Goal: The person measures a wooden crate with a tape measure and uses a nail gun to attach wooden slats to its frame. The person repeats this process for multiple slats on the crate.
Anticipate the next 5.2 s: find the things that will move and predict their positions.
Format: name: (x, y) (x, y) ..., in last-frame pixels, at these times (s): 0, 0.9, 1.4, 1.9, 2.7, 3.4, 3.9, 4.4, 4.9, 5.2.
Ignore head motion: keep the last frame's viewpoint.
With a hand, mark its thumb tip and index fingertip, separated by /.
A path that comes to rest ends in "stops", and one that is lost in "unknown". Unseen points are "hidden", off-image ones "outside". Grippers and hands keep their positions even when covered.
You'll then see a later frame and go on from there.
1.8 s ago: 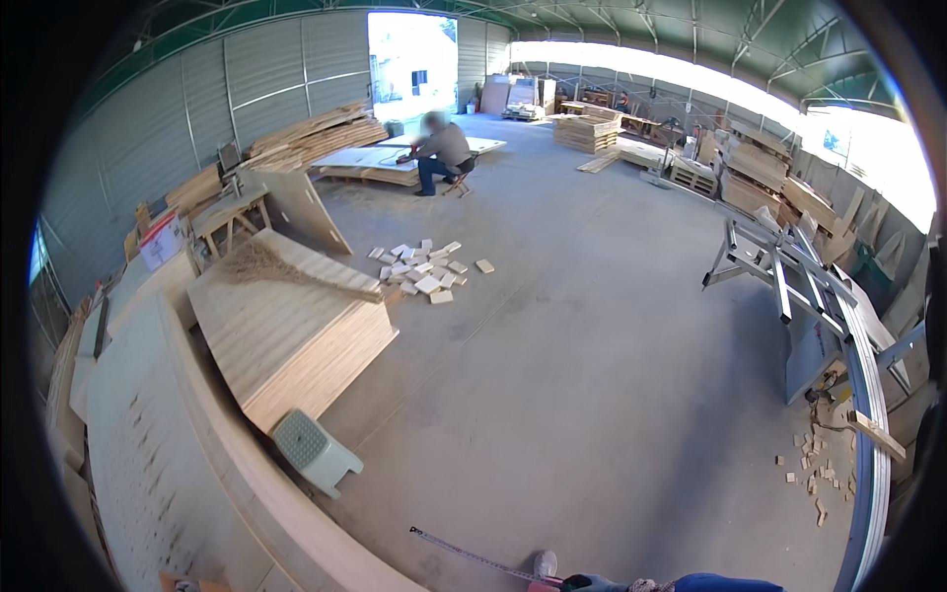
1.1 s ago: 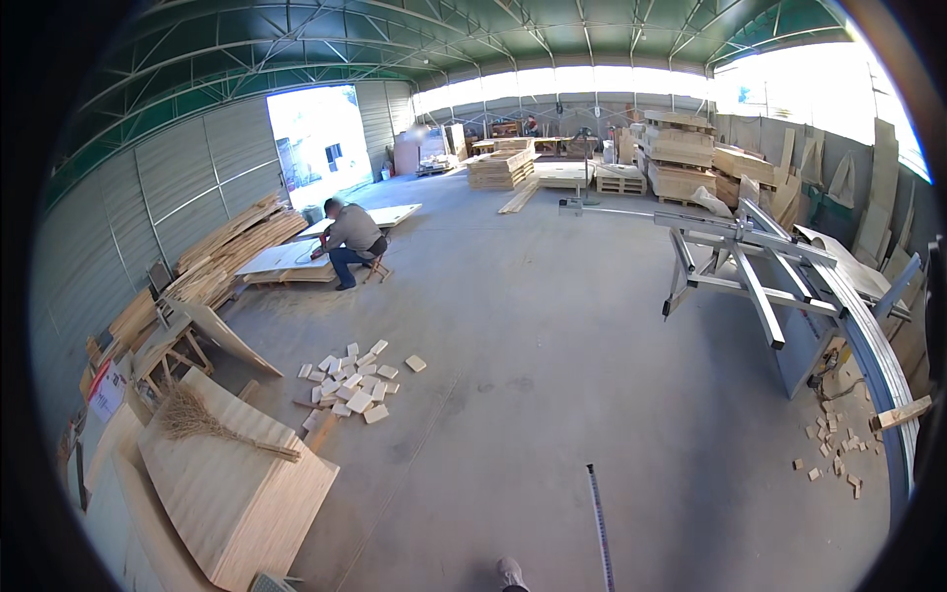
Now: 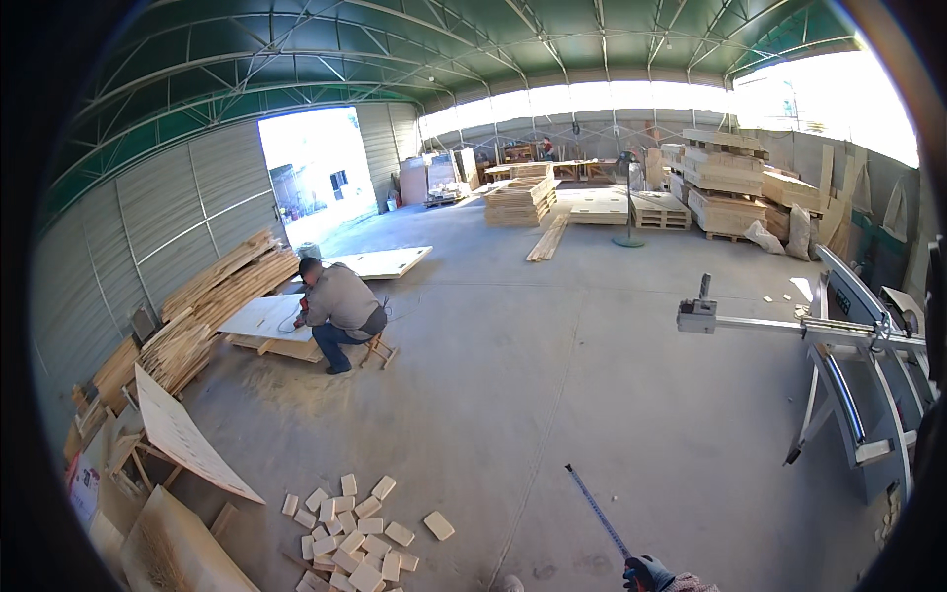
green and red tape measure: (632, 565) (608, 427) (600, 364) (585, 321) (570, 272) (518, 202) (514, 188) (519, 177) (527, 177) (539, 174)
left hand: outside (459, 405)/(458, 409) (468, 350)/(468, 355) (474, 305)/(473, 310) (477, 261)/(476, 265) (478, 253)/(478, 257) (479, 223)/(478, 226) (487, 227)/(487, 229) (503, 201)/(502, 205) (506, 210)/(506, 212)
right hand: (630, 560)/(630, 569) (607, 422)/(608, 428) (599, 363)/(601, 366) (576, 321)/(576, 324) (565, 278)/(565, 279) (518, 199)/(515, 204) (515, 187)/(511, 189) (520, 176)/(517, 178) (527, 176)/(526, 177) (539, 173)/(536, 174)

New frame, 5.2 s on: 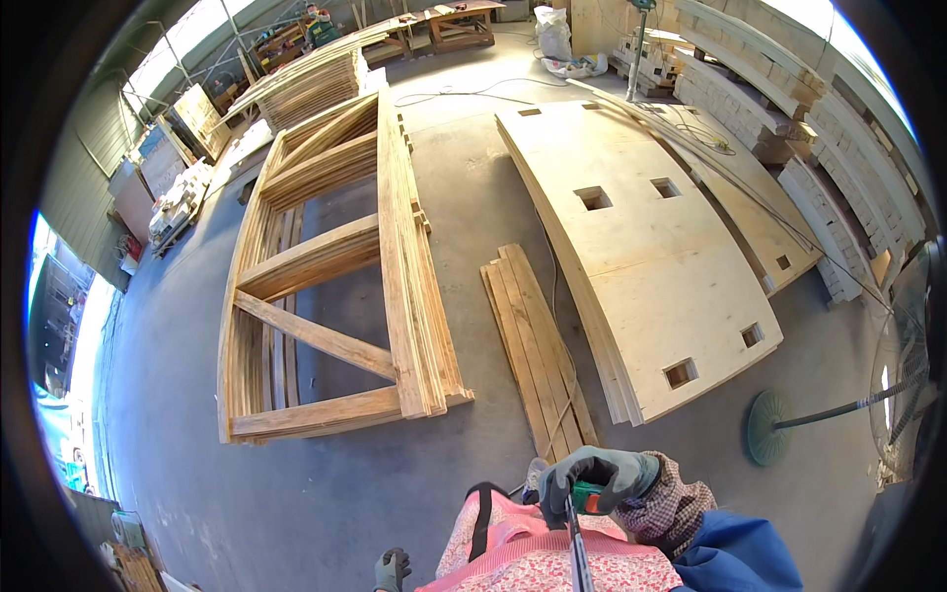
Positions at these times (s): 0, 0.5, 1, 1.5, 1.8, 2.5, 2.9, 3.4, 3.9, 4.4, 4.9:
green and red tape measure: (586, 497) (541, 276) (495, 156) (471, 109) (513, 149) (500, 94) (484, 77) (486, 63) (441, 28) (430, 18) (427, 12)
left hand: (400, 554)/(400, 551) (386, 474)/(380, 472) (383, 302)/(374, 298) (417, 332)/(415, 342) (386, 235)/(387, 241) (401, 146)/(395, 154) (402, 125)/(399, 132) (422, 54)/(423, 59) (416, 24)/(418, 30) (411, 18)/(413, 21) (387, 19)/(388, 21)
right hand: (603, 511)/(558, 508) (558, 284)/(528, 286) (508, 157)/(482, 160) (471, 104)/(464, 115) (511, 143)/(511, 149) (499, 92)/(498, 94) (495, 79)/(493, 80) (489, 66)/(489, 66) (441, 26)/(440, 29) (429, 20)/(428, 25) (429, 17)/(428, 19)

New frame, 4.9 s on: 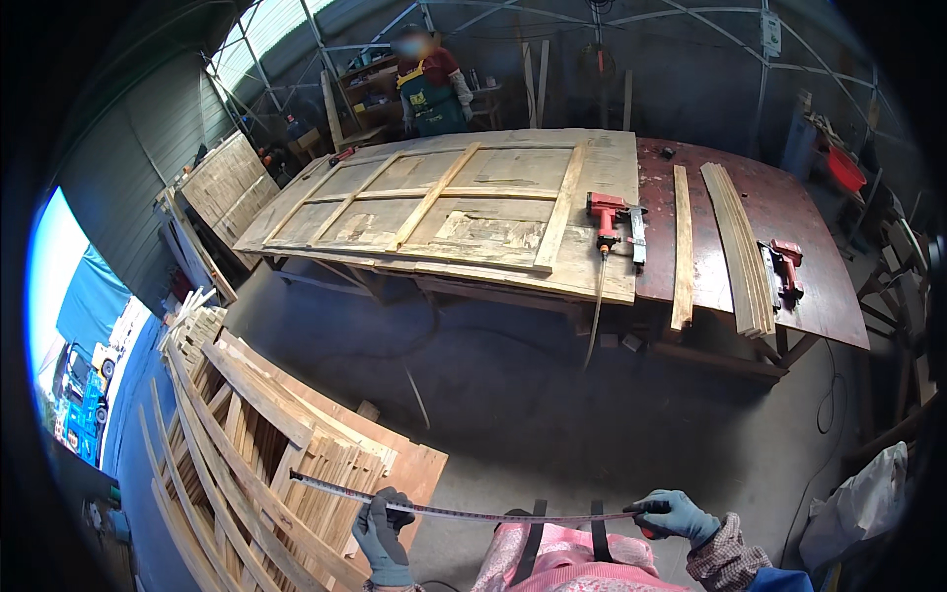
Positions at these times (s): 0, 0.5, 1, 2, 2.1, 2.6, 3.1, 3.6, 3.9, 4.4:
green and red tape measure: (648, 517) (589, 342) (587, 250) (576, 254) (575, 251) (573, 251) (583, 269) stops
left hand: (377, 499)/(389, 494) (388, 338)/(397, 338) (419, 264)/(424, 268) (430, 265)/(432, 272) (431, 264)/(432, 273) (428, 258)/(431, 267) (418, 268)/(422, 276) stops
right hand: (637, 521)/(629, 511) (593, 360)/(592, 360) (604, 276)/(600, 277) (603, 288)/(603, 288) (601, 284)/(601, 285) (592, 279)/(592, 281) (579, 273)/(581, 277) (578, 276)/(578, 281) stops

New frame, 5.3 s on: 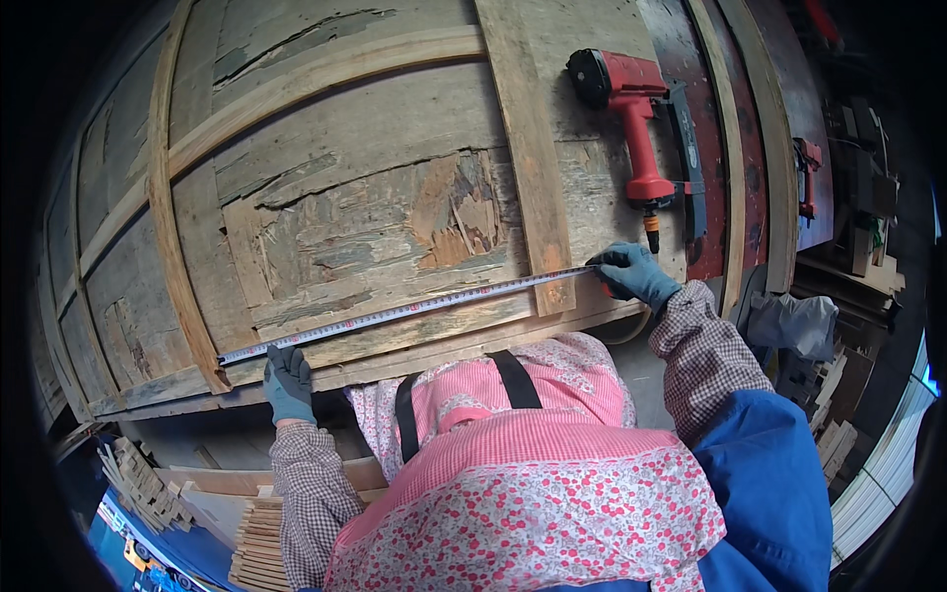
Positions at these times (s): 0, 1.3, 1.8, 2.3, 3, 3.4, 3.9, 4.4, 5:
green and red tape measure: (610, 275) (608, 277) (606, 275) (606, 276) (610, 276) (641, 297) (335, 381) (183, 403) (153, 394)
left hand: (268, 348)/(280, 345) (265, 349)/(280, 345) (266, 348)/(282, 345) (266, 347)/(282, 344) (282, 339)/(293, 341) (283, 343)/(298, 340) (198, 442)/(202, 425) (185, 486)/(189, 475) (145, 450)/(146, 443)
right hand: (598, 268)/(595, 266) (596, 270)/(595, 268) (596, 270)/(593, 268) (595, 270)/(593, 269) (618, 265)/(611, 260) (650, 268)/(647, 268) (315, 370)/(323, 369) (171, 394)/(178, 394) (146, 387)/(151, 387)

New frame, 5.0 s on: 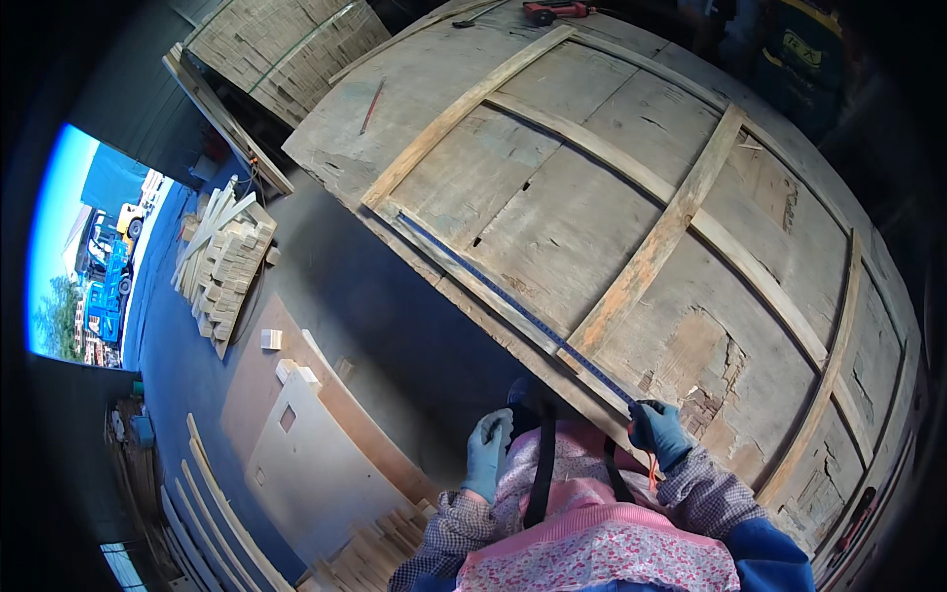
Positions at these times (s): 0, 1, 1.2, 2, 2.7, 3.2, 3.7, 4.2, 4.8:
green and red tape measure: (639, 425) (606, 407) (603, 406) (602, 403) (601, 402) (601, 402) (601, 402) (601, 403) (604, 421)
left hand: (507, 423)/(508, 414) (499, 364)/(508, 354) (523, 370)/(531, 358) (540, 385)/(548, 365) (541, 389)/(547, 367) (542, 386)/(549, 366) (541, 386)/(550, 366) (540, 386)/(551, 365) (461, 297)/(484, 309)
right hand: (636, 406)/(634, 411) (602, 396)/(601, 402) (599, 393)/(600, 399) (600, 390)/(599, 397) (600, 390)/(600, 396) (600, 391)/(597, 395) (600, 392)/(597, 395) (600, 392)/(597, 395) (601, 417)/(599, 421)

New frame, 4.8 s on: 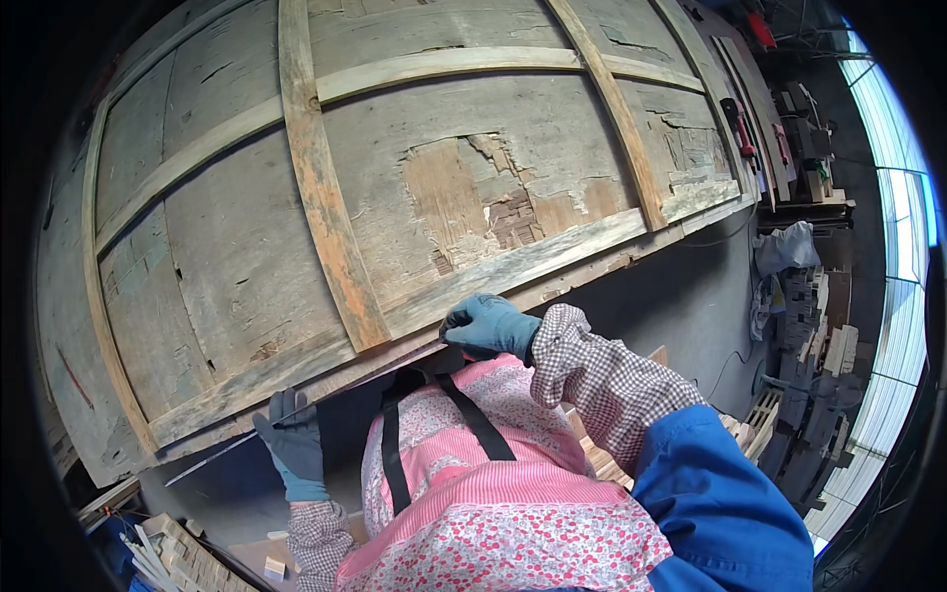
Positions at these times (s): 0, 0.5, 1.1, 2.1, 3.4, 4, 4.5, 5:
green and red tape measure: (456, 334) (708, 262) (720, 226) (687, 224) (710, 235) (615, 263) (669, 209) (691, 201)
left hand: (255, 415)/(277, 391) (441, 339)/(443, 330) (482, 287)/(483, 296) (448, 289)/(448, 301) (545, 291)/(543, 293) (539, 314)/(522, 310) (673, 196)/(658, 192) (695, 194)/(679, 195)
right hand: (449, 338)/(451, 338) (685, 267)/(679, 267) (703, 232)/(695, 228) (679, 223)/(672, 223) (696, 236)/(679, 227) (610, 233)/(594, 230) (705, 199)/(706, 170) (731, 159)/(742, 152)

